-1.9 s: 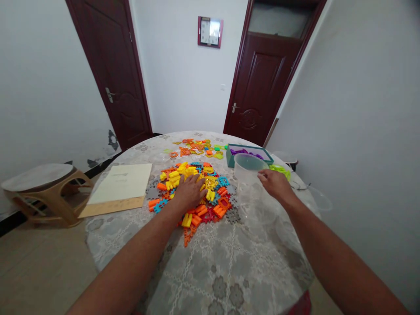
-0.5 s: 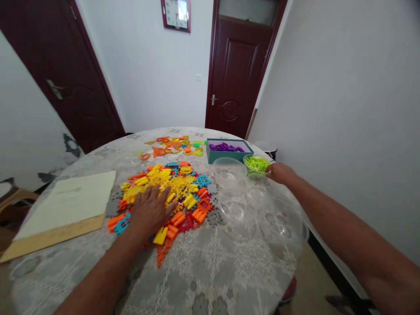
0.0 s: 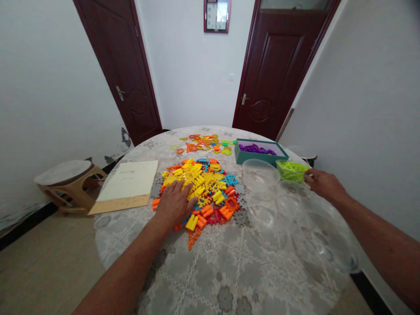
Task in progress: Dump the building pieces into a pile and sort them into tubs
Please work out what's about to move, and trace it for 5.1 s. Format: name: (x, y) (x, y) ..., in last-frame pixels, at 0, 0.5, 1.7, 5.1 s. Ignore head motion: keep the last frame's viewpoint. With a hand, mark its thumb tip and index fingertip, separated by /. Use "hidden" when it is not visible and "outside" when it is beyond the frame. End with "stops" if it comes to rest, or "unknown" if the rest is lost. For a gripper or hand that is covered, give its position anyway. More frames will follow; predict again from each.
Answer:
clear plastic tub: (291, 173) (299, 163) (192, 192) (290, 181)
lime green building pieces: (291, 171) (301, 160) (187, 195) (195, 181)
left hand: (195, 198)/(191, 185) (211, 189)/(207, 179) (179, 186)/(183, 180) (189, 188)/(186, 180)
right hand: (306, 177)/(305, 177) (316, 171)/(314, 170) (229, 192)/(226, 192) (306, 177)/(305, 177)

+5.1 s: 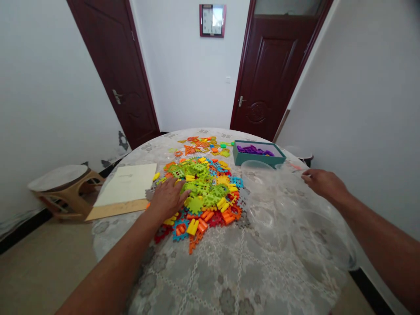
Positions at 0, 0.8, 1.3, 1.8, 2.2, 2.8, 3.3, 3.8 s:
teal cardboard box: (259, 155) (259, 155) (255, 153) (256, 153) (263, 139) (209, 169) (177, 182) (185, 182)
purple building pieces: (255, 151) (255, 151) (252, 150) (252, 149) (255, 135) hidden hidden hidden
left hand: (190, 191)/(186, 183) (198, 195)/(199, 184) (194, 201)/(199, 191) (190, 202)/(195, 195) (190, 199)/(194, 194) (158, 187)/(159, 179) (156, 205)/(153, 192) (168, 206)/(162, 195)
right hand: (305, 177)/(303, 177) (279, 158)/(276, 156) (269, 157)/(267, 156) (265, 159)/(265, 158) (269, 146)/(270, 144) (216, 165)/(220, 160) (177, 170)/(185, 171) (187, 160)/(190, 160)

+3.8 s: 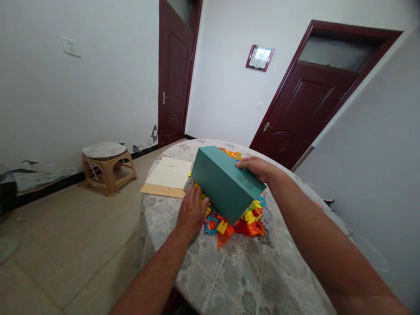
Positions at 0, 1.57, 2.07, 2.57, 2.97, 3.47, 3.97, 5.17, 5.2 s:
teal cardboard box: (226, 184) hidden hidden (251, 166) (293, 142) (301, 151) (282, 176) (282, 181) (282, 181)
left hand: (206, 199)/(202, 188) (214, 207)/(208, 192) (210, 207)/(208, 190) (202, 205)/(207, 189) (204, 202)/(212, 193) (209, 202)/(211, 192) stops

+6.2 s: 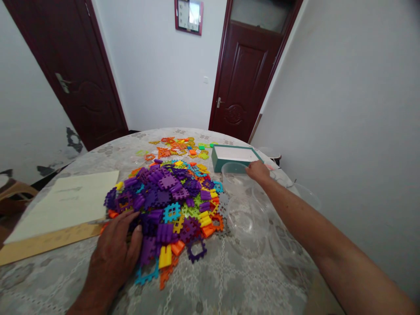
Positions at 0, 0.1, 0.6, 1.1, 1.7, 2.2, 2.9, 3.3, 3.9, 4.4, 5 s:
left hand: (140, 228)/(141, 215) (140, 228)/(141, 215) (142, 227)/(142, 214) (142, 227)/(141, 213) (137, 226)/(139, 213) (138, 226)/(139, 214) (137, 227)/(138, 216) (131, 229)/(134, 216) (132, 226)/(135, 215) (148, 228)/(145, 214) (148, 226)/(144, 213)
right hand: (247, 168)/(251, 168) (247, 166)/(251, 167) (292, 195)/(289, 194) (289, 208)/(286, 203) (322, 204)/(327, 200) (314, 205)/(312, 205) (318, 223)/(309, 221) (316, 232)/(311, 225) (316, 234)/(310, 226) stops

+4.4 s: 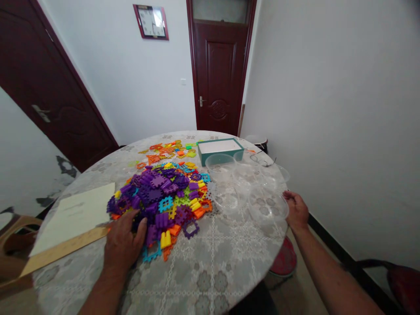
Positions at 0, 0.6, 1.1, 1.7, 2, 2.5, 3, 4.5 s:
left hand: (145, 220)/(141, 211) (145, 220)/(140, 211) (145, 219)/(139, 212) (146, 221)/(141, 212) (148, 220)/(144, 212) (156, 212)/(148, 203) (154, 218)/(148, 204) (175, 218)/(169, 196)
right hand: (288, 198)/(285, 193) (289, 199)/(283, 192) (289, 200)/(282, 194) (299, 200)/(295, 194) (268, 239)/(259, 225) (165, 223)/(172, 197) (168, 218)/(172, 196) (184, 203)/(183, 191)

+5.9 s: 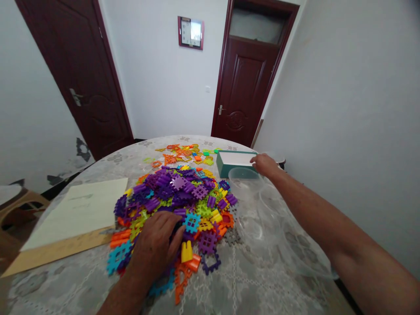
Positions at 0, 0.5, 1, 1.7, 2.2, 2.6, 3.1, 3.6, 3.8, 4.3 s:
right hand: (255, 164)/(251, 163) (249, 165)/(248, 166) (249, 163)/(247, 161) (249, 167)/(252, 165) (278, 171)/(280, 167) (282, 174)/(283, 172) (280, 171)/(283, 169) (266, 194)/(263, 193) (270, 196)/(266, 192) (268, 193)/(262, 184)

